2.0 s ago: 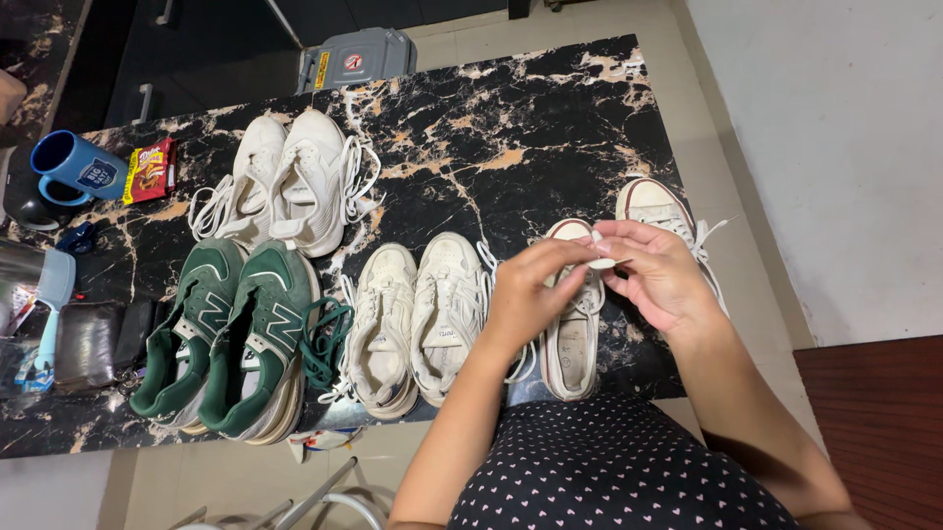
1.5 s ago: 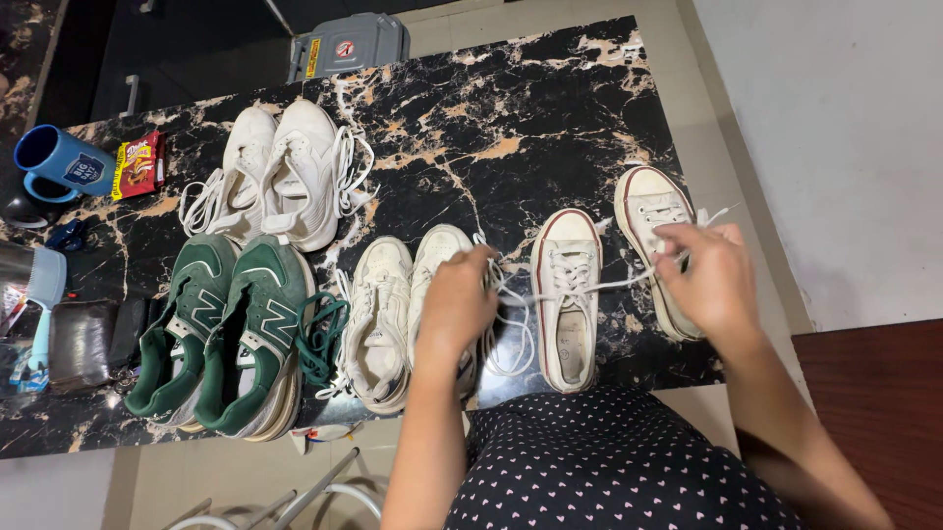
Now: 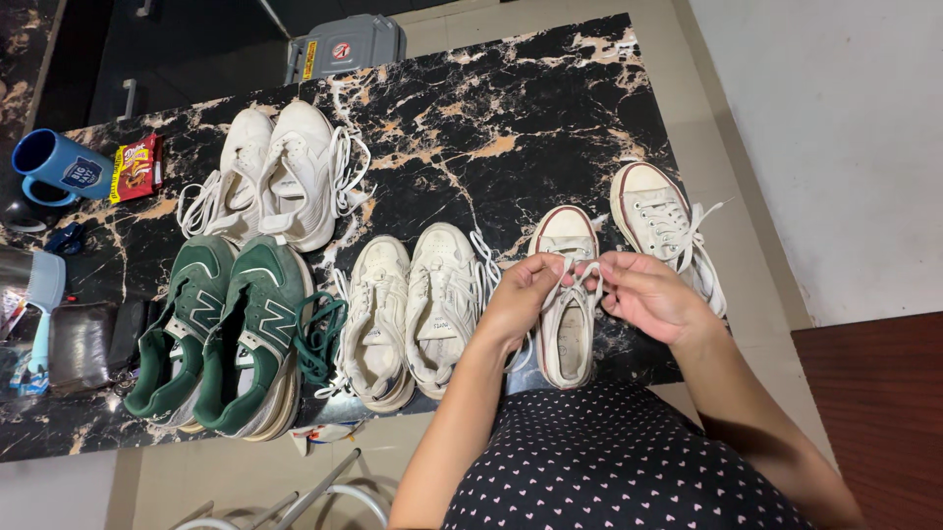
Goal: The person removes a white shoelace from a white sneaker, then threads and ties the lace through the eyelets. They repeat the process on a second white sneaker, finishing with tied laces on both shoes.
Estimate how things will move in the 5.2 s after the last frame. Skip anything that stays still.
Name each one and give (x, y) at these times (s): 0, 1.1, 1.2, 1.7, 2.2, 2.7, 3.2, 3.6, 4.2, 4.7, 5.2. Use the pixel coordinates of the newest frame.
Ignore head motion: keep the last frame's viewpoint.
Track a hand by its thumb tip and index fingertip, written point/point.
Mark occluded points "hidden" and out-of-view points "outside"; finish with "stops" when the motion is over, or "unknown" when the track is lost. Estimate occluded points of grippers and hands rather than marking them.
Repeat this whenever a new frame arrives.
white canvas sneaker with red trim: (566, 299) (566, 299) (566, 299) (566, 299) (566, 299) (566, 299) (566, 299) (566, 299) (582, 292) (616, 254) (615, 261)
white canvas sneaker with red trim: (667, 238) (667, 238) (667, 238) (667, 238) (667, 238) (667, 238) (667, 238) (667, 238) (667, 238) (712, 245) (735, 252)
white canvas sneaker lace: (575, 280) (575, 280) (576, 275) (573, 280) (579, 279) (589, 284) (583, 283) (578, 288) (612, 253) stops
left hand: (561, 263)/(572, 267) (569, 267)/(572, 273) (569, 267)/(568, 273) (574, 270)/(572, 274) (577, 281)/(574, 273) (580, 292)/(579, 284) (565, 290)/(565, 284) (547, 293)/(546, 292) (564, 312)/(555, 297) (604, 276)/(588, 261) (595, 284)/(577, 258)
right hand: (606, 266)/(592, 270) (583, 274)/(585, 269) (586, 274)/(586, 268) (584, 281)/(581, 269) (584, 281)/(591, 274) (598, 276)/(595, 272) (608, 277)/(610, 270) (615, 275)/(631, 276) (709, 291)/(742, 271) (709, 289)/(703, 268) (701, 301)/(700, 272)

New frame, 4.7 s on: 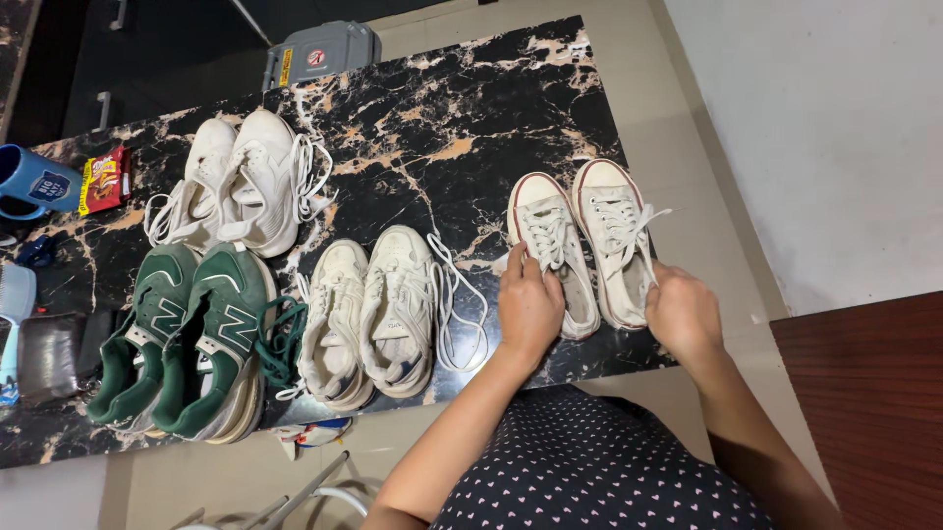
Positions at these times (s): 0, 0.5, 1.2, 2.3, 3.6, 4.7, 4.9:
white canvas sneaker with red trim: (553, 253) (555, 260) (415, 246) stops
white canvas sneaker with red trim: (616, 243) (620, 249) (442, 246) stops
white sport sneaker with navy heel: (398, 309) (398, 309) (398, 309) (430, 300) (457, 309) stops
white sport sneaker with navy heel: (334, 324) (334, 324) (334, 324) (354, 320) (312, 323) stops
long white shoelace: (458, 306) (458, 306) (458, 306) (458, 306) (381, 186) (380, 232) (403, 240)
left hand: (549, 274)/(535, 260) (540, 282)/(522, 257) (420, 328)/(410, 307) (373, 344)/(367, 316) (176, 245)/(193, 242) (195, 246)/(206, 253) (165, 263)/(174, 272)
right hand: (653, 284)/(649, 264) (644, 297)/(645, 268) (534, 329)/(536, 310) (430, 313)/(436, 273) (616, 131)/(612, 146) (576, 204)/(576, 211) (670, 176)/(667, 188)

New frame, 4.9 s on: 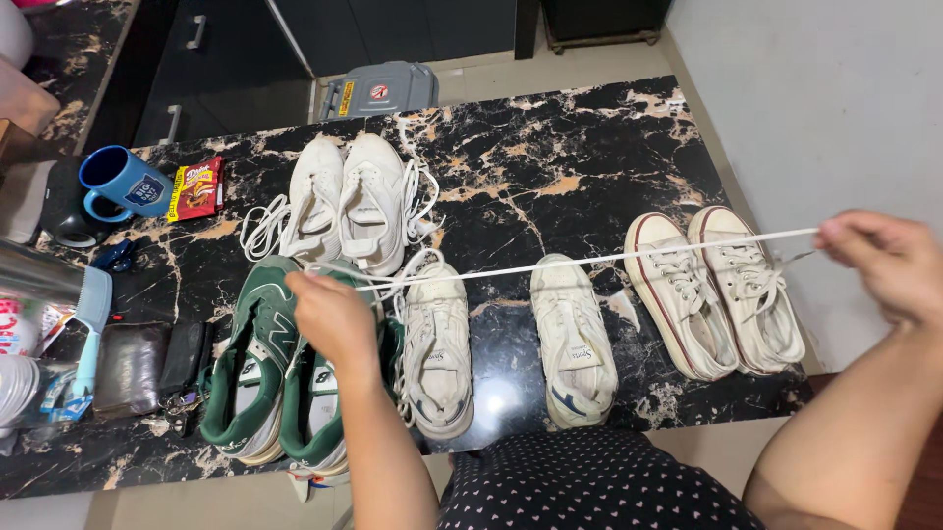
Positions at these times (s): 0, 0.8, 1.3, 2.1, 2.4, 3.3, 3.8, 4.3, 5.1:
long white shoelace: (567, 264) (493, 222) (481, 284) (554, 286) (555, 287) (558, 289) (559, 289) (575, 286) (655, 285)
left hand: (314, 268)/(315, 279) (471, 208)/(470, 226) (541, 270)/(542, 270) (546, 289)/(547, 284) (547, 289)/(549, 286) (545, 293)/(550, 284) (552, 292)/(552, 287) (560, 292)/(567, 278) (524, 254)/(534, 234)
right hand: (826, 224)/(816, 235) (546, 224)/(532, 216) (585, 259)/(578, 250) (566, 297)/(567, 289) (564, 296)/(565, 291) (564, 295)/(571, 291) (570, 298)/(571, 287) (594, 283)/(594, 285) (918, 217)/(913, 224)

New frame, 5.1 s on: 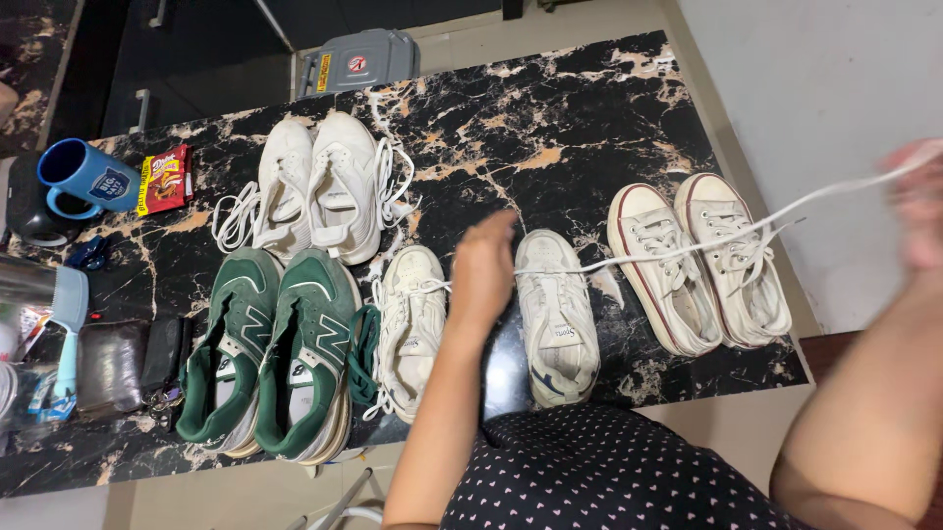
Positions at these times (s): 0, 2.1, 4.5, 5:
long white shoelace: (648, 256) (600, 135) (636, 78) (544, 76)
left hand: (505, 232)/(514, 211) (587, 212)/(546, 151) (589, 226)/(581, 252) (552, 190)/(555, 226)
right hand: (933, 172)/(926, 180) outside unknown

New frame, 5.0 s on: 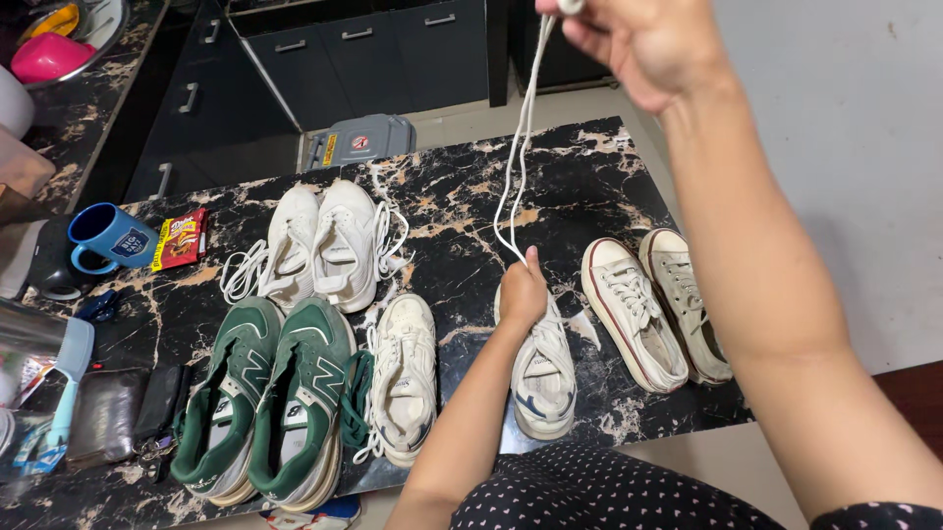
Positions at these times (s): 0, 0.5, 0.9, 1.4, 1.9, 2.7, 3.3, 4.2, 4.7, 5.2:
white sport sneaker with navy heel: (539, 358) (535, 346) (535, 346) (535, 346) (535, 346) (543, 339) (542, 335) (540, 339) stops
long white shoelace: (520, 155) (528, 230) (528, 264) (524, 289) (541, 300) (542, 305) (543, 305) (562, 331) (594, 357) (534, 307)
left hand: (533, 248)/(537, 279) (520, 214)/(526, 190) (314, 213)/(325, 208) (483, 302)/(488, 294) (542, 322)/(527, 322) (545, 322)/(540, 321) (544, 316)/(542, 313) (552, 340)/(551, 307) (548, 334)/(536, 295) (518, 307)/(517, 299)
right hand: outside (506, 177)/(508, 177) (685, 22)/(688, 28) (582, 232)/(571, 225) (563, 277)/(558, 273) (553, 305)/(555, 293) (556, 304)/(551, 302) (571, 347)/(556, 335) (615, 306)/(606, 289) (543, 322)/(551, 323)

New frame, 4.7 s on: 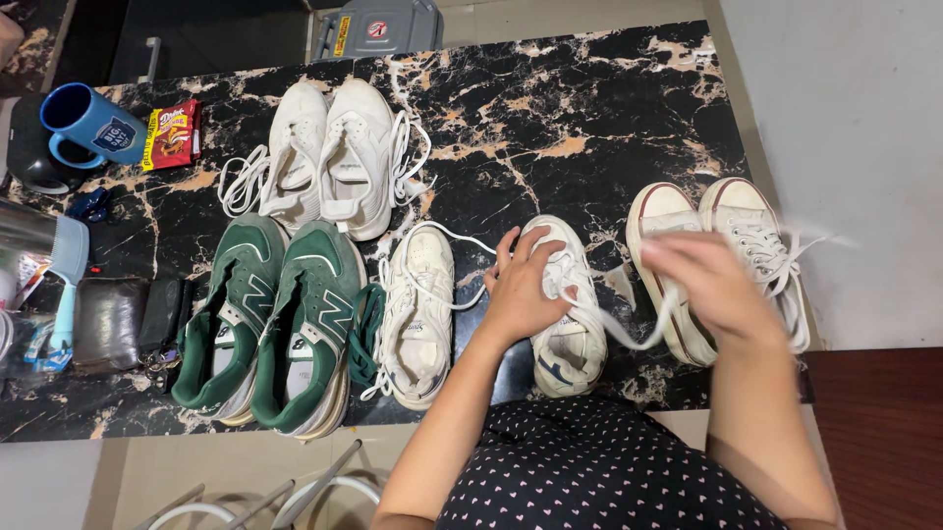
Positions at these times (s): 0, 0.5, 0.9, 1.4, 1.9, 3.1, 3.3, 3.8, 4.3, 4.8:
long white shoelace: (626, 336) (559, 265) (557, 266) (532, 246) (515, 234) (536, 265) stops
left hand: (572, 297)/(563, 251) (541, 264)/(540, 255) (539, 267)/(531, 260) (517, 252)/(513, 262) (503, 233)/(508, 239) (534, 294)/(519, 274) (533, 288)/(521, 269) stops
right hand: (661, 280)/(652, 258) (568, 284)/(577, 285) (580, 298)/(582, 292) (550, 245)/(545, 242) (541, 254)/(532, 219) (539, 250)/(543, 241) (537, 249)/(536, 243) (530, 248)/(526, 246) (534, 254)/(527, 248) (541, 266)/(530, 254)

